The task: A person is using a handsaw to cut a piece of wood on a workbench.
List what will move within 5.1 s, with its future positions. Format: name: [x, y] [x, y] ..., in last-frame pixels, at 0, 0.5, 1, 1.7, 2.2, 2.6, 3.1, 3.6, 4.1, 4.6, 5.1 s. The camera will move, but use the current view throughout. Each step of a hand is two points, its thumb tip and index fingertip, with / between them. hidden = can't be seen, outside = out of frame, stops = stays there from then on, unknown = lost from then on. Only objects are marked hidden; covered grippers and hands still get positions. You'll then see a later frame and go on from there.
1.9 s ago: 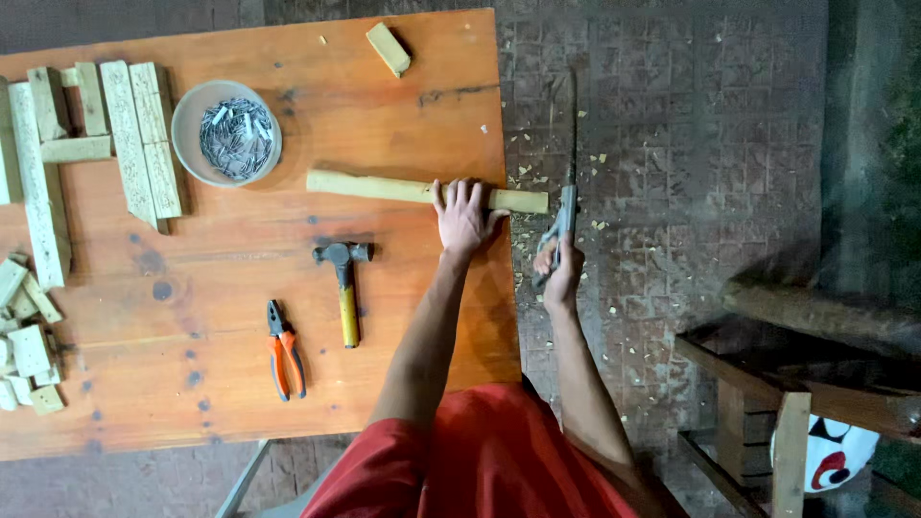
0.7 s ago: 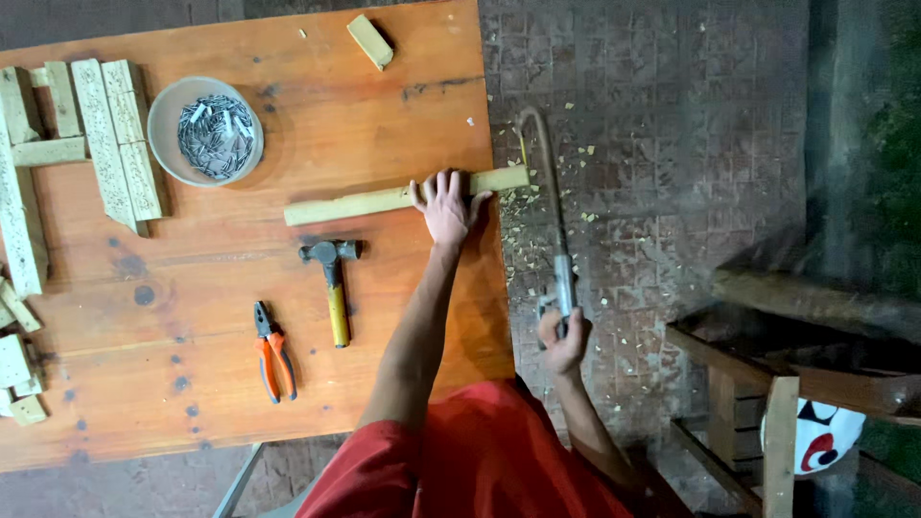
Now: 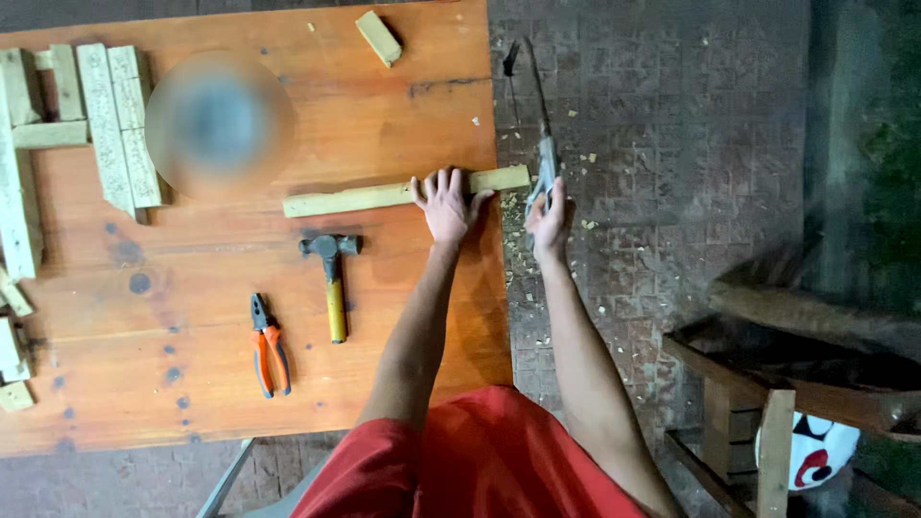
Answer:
hacksaw with gray handle: [545, 137] [548, 153] [549, 201] [556, 175] [548, 166] [543, 157] [558, 196] [548, 140] [562, 206] [549, 174] [545, 152]
right hand: [562, 177]/[536, 216] [569, 185]/[540, 230] [568, 259]/[539, 298] [577, 192]/[547, 238] [568, 187]/[540, 233] [556, 166]/[533, 210] [579, 226]/[551, 274] [570, 141]/[547, 186] [589, 234]/[558, 289] [565, 190]/[541, 240] [559, 171]/[533, 205]

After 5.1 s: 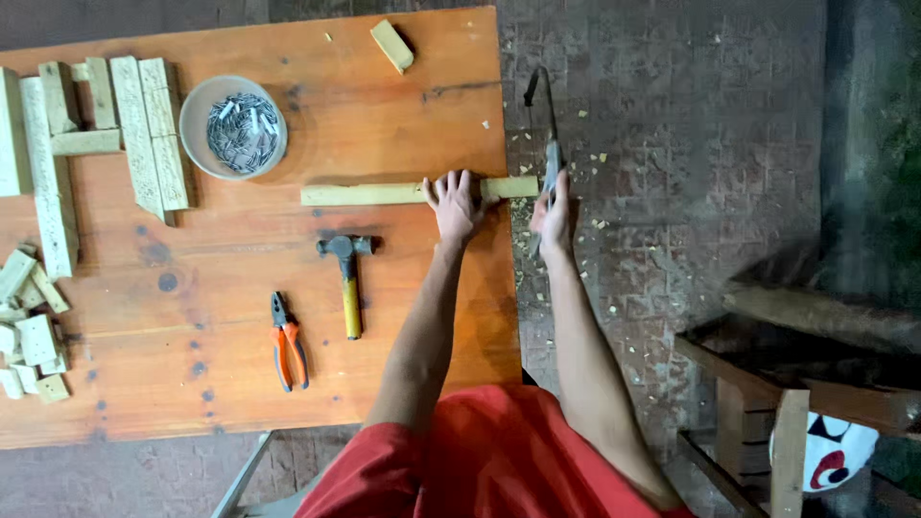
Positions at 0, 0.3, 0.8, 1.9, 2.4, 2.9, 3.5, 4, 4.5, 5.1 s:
hacksaw with gray handle: [553, 151] [557, 173] [552, 145] [557, 153] [567, 168] [566, 173] [561, 160] [559, 190] [557, 193] [542, 141]
right hand: [567, 170]/[541, 203] [577, 197]/[551, 245] [566, 159]/[542, 192] [566, 171]/[548, 214] [573, 191]/[548, 228] [575, 194]/[548, 232] [579, 151]/[555, 192] [573, 220]/[552, 265] [540, 245]/[543, 279] [535, 133]/[540, 153]

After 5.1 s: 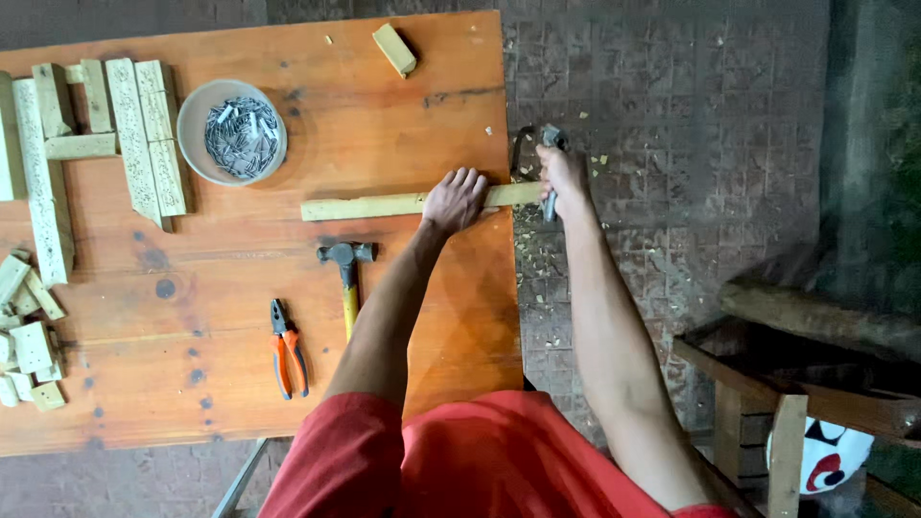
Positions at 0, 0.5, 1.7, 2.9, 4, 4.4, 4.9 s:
hacksaw with gray handle: [547, 151] [568, 205] [563, 190] [553, 133] [562, 202] [557, 201] [569, 211]
left hand: [491, 211]/[477, 189] [488, 205]/[474, 172] [488, 203]/[473, 176] [492, 200]/[475, 175] [497, 200]/[483, 170] [494, 181]/[478, 164] [495, 203]/[487, 177]
right hand: [540, 143]/[545, 164] [554, 251]/[557, 287] [546, 240]/[551, 263] [536, 186]/[535, 207] [575, 268]/[552, 305] [569, 270]/[551, 308] [584, 272]/[558, 311]

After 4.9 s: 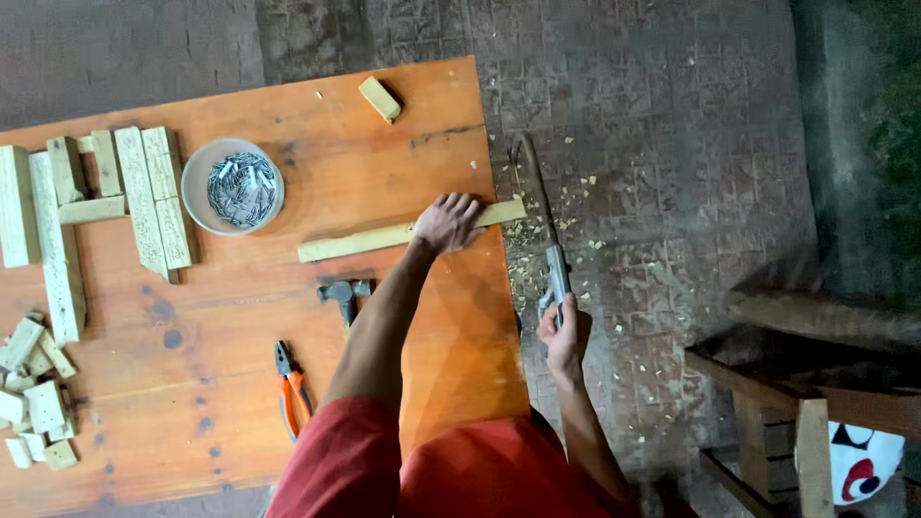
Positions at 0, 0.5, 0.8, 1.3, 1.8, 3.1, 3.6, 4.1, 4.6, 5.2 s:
hacksaw with gray handle: [551, 235] [534, 171] [545, 233] [525, 172] [548, 220] [525, 186] [521, 177] [551, 246] [523, 180] [530, 219]
right hand: [571, 292]/[551, 332] [549, 209]/[532, 245] [563, 299]/[545, 336] [535, 170]/[526, 205] [569, 229]/[546, 280] [517, 194]/[519, 215] [512, 196]/[516, 215] [543, 278]/[552, 320] [510, 190]/[518, 206] [520, 261]/[530, 296]

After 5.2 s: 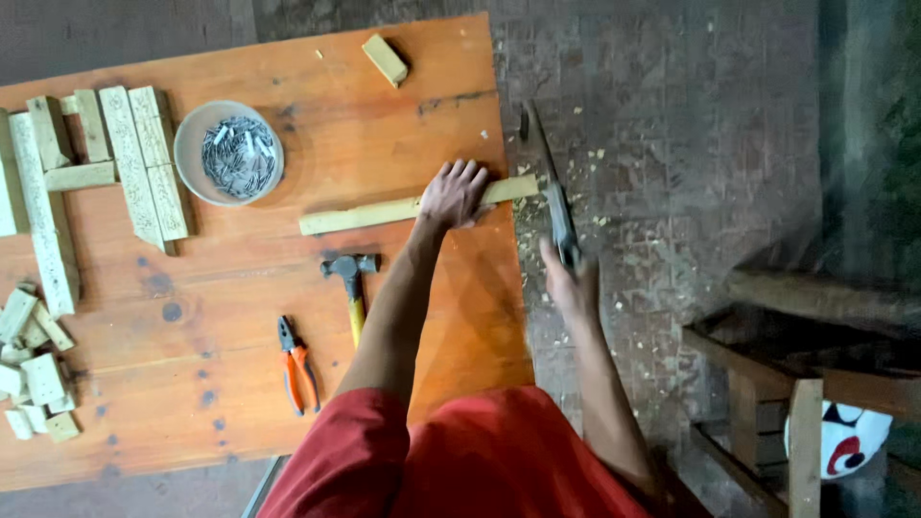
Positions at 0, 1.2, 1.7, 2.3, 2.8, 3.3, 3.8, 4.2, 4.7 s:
hacksaw with gray handle: [554, 194] [550, 193] [558, 183] [553, 167] [561, 207] [549, 145] [565, 232] [552, 164] [547, 149]
right hand: [542, 239]/[552, 277] [540, 260]/[545, 294] [575, 203]/[550, 240] [565, 218]/[546, 259] [572, 249]/[556, 294] [568, 175]/[545, 210] [588, 285]/[566, 337] [575, 193]/[552, 236] [566, 178]/[548, 224]

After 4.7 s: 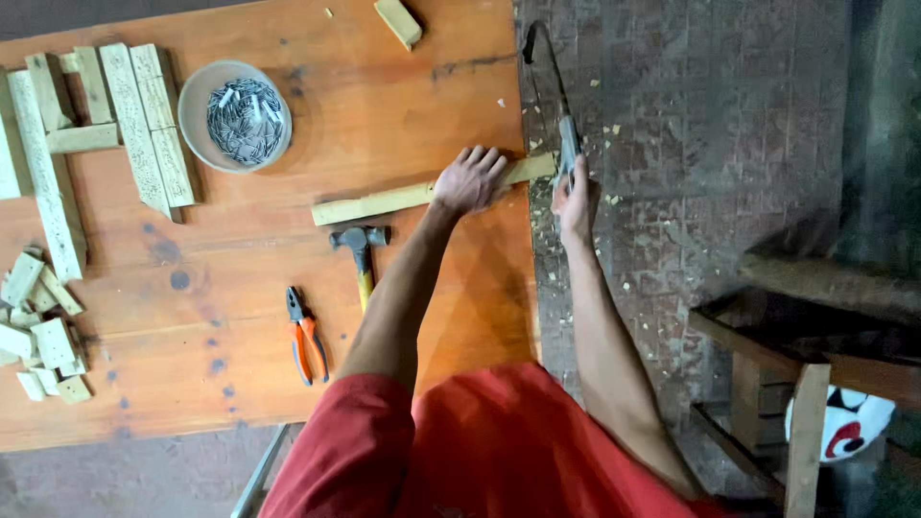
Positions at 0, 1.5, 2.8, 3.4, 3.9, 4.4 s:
hacksaw with gray handle: [566, 121] [566, 126] [587, 193] [558, 133] [584, 187] [556, 138]
right hand: [584, 152]/[562, 201] [581, 153]/[557, 199] [597, 232]/[572, 278] [534, 168]/[545, 183] [571, 186]/[571, 233] [538, 142]/[542, 160]

